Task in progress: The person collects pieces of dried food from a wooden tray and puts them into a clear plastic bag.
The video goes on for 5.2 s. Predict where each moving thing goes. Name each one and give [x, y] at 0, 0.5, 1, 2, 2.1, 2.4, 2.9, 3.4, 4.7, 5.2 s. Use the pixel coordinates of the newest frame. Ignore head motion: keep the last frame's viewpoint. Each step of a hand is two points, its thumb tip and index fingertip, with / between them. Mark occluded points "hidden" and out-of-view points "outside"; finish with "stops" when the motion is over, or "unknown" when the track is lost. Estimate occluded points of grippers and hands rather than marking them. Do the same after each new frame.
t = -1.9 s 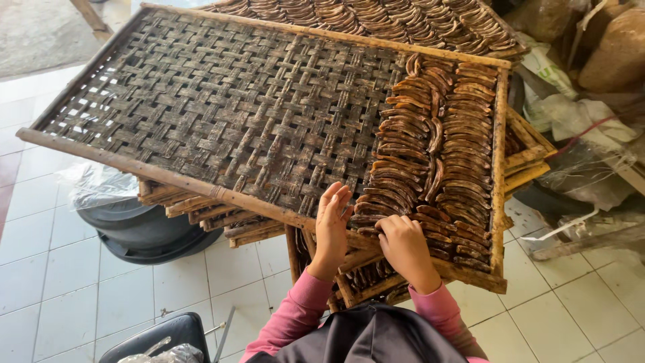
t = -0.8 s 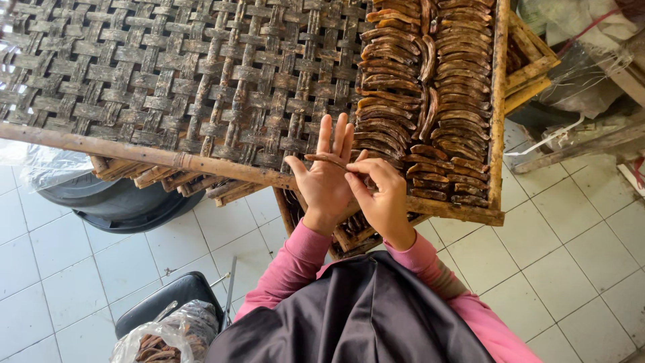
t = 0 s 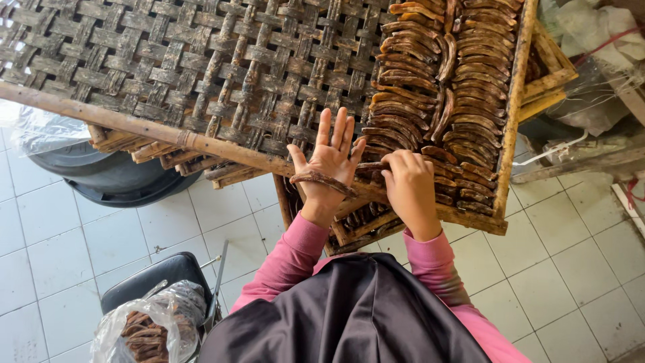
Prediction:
stack of dried banana slices: hidden hidden [328, 177] [329, 177] [329, 176] [338, 179] [339, 179] [341, 173] [349, 178] [342, 179]
dried banana slice: [375, 165] [362, 144] [326, 168] hidden hidden hidden hidden hidden hidden hidden
dried banana slice: hidden hidden hidden [373, 155] [370, 142] [336, 157] [333, 156] hidden hidden hidden
left hand: [285, 141]/[327, 109] [295, 143]/[338, 112] [299, 142]/[346, 113] [289, 141]/[331, 110] [288, 141]/[331, 110] [302, 142]/[346, 113] [316, 143]/[352, 117] [310, 138]/[346, 111] [322, 141]/[363, 117] [314, 144]/[357, 117]
right hand: [383, 170]/[386, 159] [376, 157]/[381, 149] [345, 180]/[342, 169] [375, 160]/[377, 152] [379, 152]/[382, 145] [353, 157]/[351, 149] [350, 159]/[347, 152] [374, 191]/[373, 185] [369, 180]/[370, 171] [366, 190]/[363, 181]

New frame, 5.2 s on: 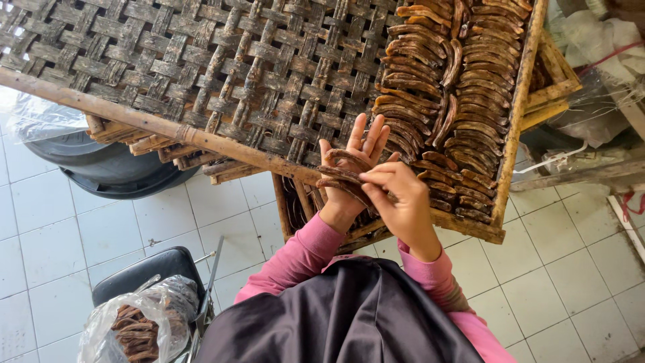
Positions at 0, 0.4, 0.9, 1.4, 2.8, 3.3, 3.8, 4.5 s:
stack of dried banana slices: [346, 175] [351, 174] [353, 177] [351, 181] [326, 166] [335, 168] [327, 159] [321, 159]
dried banana slice: hidden hidden hidden hidden [380, 151] [335, 146] hidden hidden
dried banana slice: hidden hidden hidden hidden hidden hidden [385, 140] [394, 129]
left hand: [318, 139]/[363, 113] [319, 135]/[364, 110] [332, 134]/[373, 112] [341, 135]/[374, 111] [294, 126]/[331, 96] [311, 125]/[352, 102] [300, 119]/[340, 97] [309, 121]/[339, 95]
right hand: [370, 188]/[368, 178] [438, 176]/[422, 160] [376, 171]/[375, 153] [369, 166]/[371, 155] [384, 159]/[388, 148] [359, 150]/[356, 143] [391, 144]/[392, 132] [396, 141]/[402, 135]

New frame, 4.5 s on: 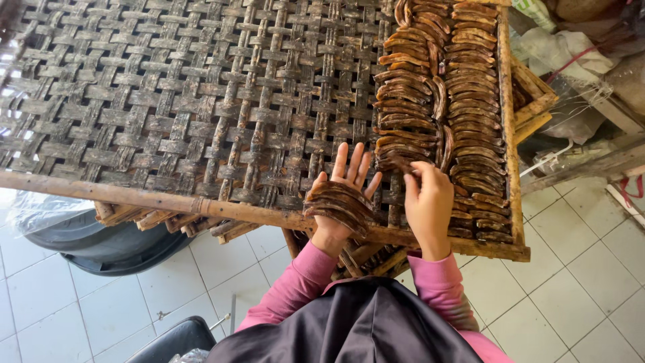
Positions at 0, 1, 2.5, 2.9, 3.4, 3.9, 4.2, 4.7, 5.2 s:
dried banana slice: hidden hidden hidden hidden [394, 157] [392, 170] [369, 151] hidden hidden
left hand: [323, 171]/[344, 143] [313, 173]/[342, 148] [300, 174]/[340, 146] [328, 171]/[346, 147] [328, 174]/[346, 151] [330, 174]/[347, 152] [335, 175]/[356, 154] [332, 179]/[350, 159] [330, 177]/[348, 157]
right hand: [405, 175]/[410, 169] [393, 177]/[396, 160] [378, 189]/[379, 177] [415, 164]/[417, 154] [412, 167]/[406, 149] [403, 169]/[402, 160] [386, 160]/[387, 154] [401, 159]/[400, 140] [400, 166]/[400, 155]

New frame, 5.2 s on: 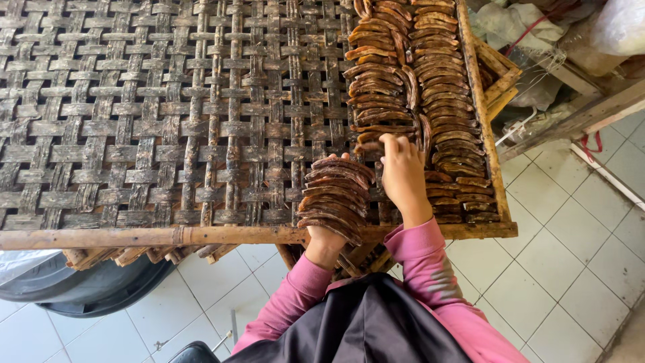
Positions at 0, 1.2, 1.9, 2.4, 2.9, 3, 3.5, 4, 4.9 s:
stack of dried banana slices: [336, 198] [341, 206] outside outside outside outside outside outside outside
dried banana slice: [372, 147] [343, 165] outside outside outside hidden hidden hidden hidden
left hand: [316, 180]/[331, 156] [320, 200]/[339, 183] outside outside outside outside outside outside outside
right hand: [385, 156]/[383, 145] [361, 168]/[355, 158] outside outside outside outside outside outside outside

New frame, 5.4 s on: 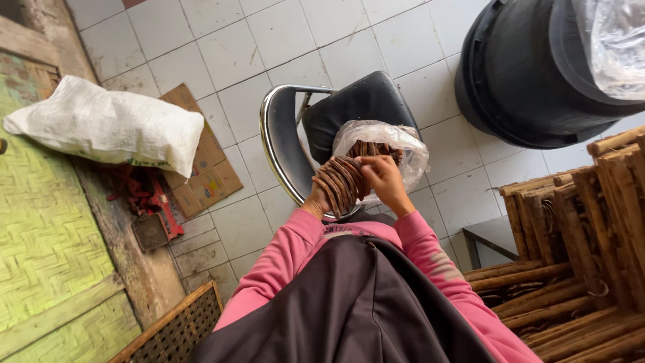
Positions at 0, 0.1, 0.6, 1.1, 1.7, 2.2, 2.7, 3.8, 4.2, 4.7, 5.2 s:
stack of dried banana slices: [340, 183] [347, 188] [320, 190] [319, 175] [340, 184] [319, 167] [321, 165] [343, 194] [333, 189] [317, 189] [312, 180]
left hand: [333, 155]/[358, 156] [338, 164]/[361, 165] [306, 162]/[337, 156] [303, 147]/[334, 138] [325, 150]/[359, 149] [302, 137]/[337, 128] [302, 134]/[338, 123] [338, 162]/[373, 171] [335, 157]/[370, 172] [305, 152]/[344, 147] [292, 146]/[333, 136]
right hand: [367, 168]/[366, 161] [368, 179]/[369, 171] [362, 160]/[362, 157] [359, 148]/[362, 143] [368, 167]/[369, 161] [360, 163]/[364, 158] [362, 156]/[366, 147] [358, 191]/[362, 185] [356, 187]/[363, 180] [375, 174]/[376, 167] [361, 161]/[367, 158]

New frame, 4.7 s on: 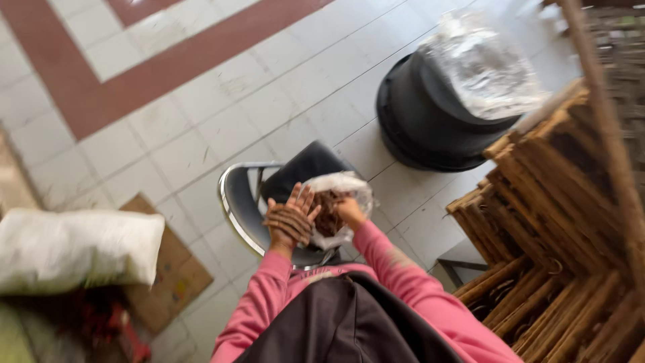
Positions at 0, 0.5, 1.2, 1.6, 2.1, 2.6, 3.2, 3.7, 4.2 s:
stack of dried banana slices: [288, 224] [282, 215] [289, 215] [316, 225] [288, 210] [294, 205] [310, 217] [314, 218] [317, 207]
left hand: [268, 196]/[299, 181] [256, 191]/[288, 173] [265, 189]/[296, 176] [297, 195]/[329, 188] [260, 187]/[289, 168] [266, 181]/[293, 164] [289, 191]/[318, 184] [293, 191]/[322, 184] [291, 184]/[319, 169]
right hand: [331, 201]/[329, 195] [315, 197]/[318, 193] [314, 194]/[313, 191] [330, 211]/[331, 206] [321, 185]/[322, 185] [319, 185]/[318, 176] [321, 211]/[320, 205] [322, 211]/[322, 203] [353, 184]/[350, 181]

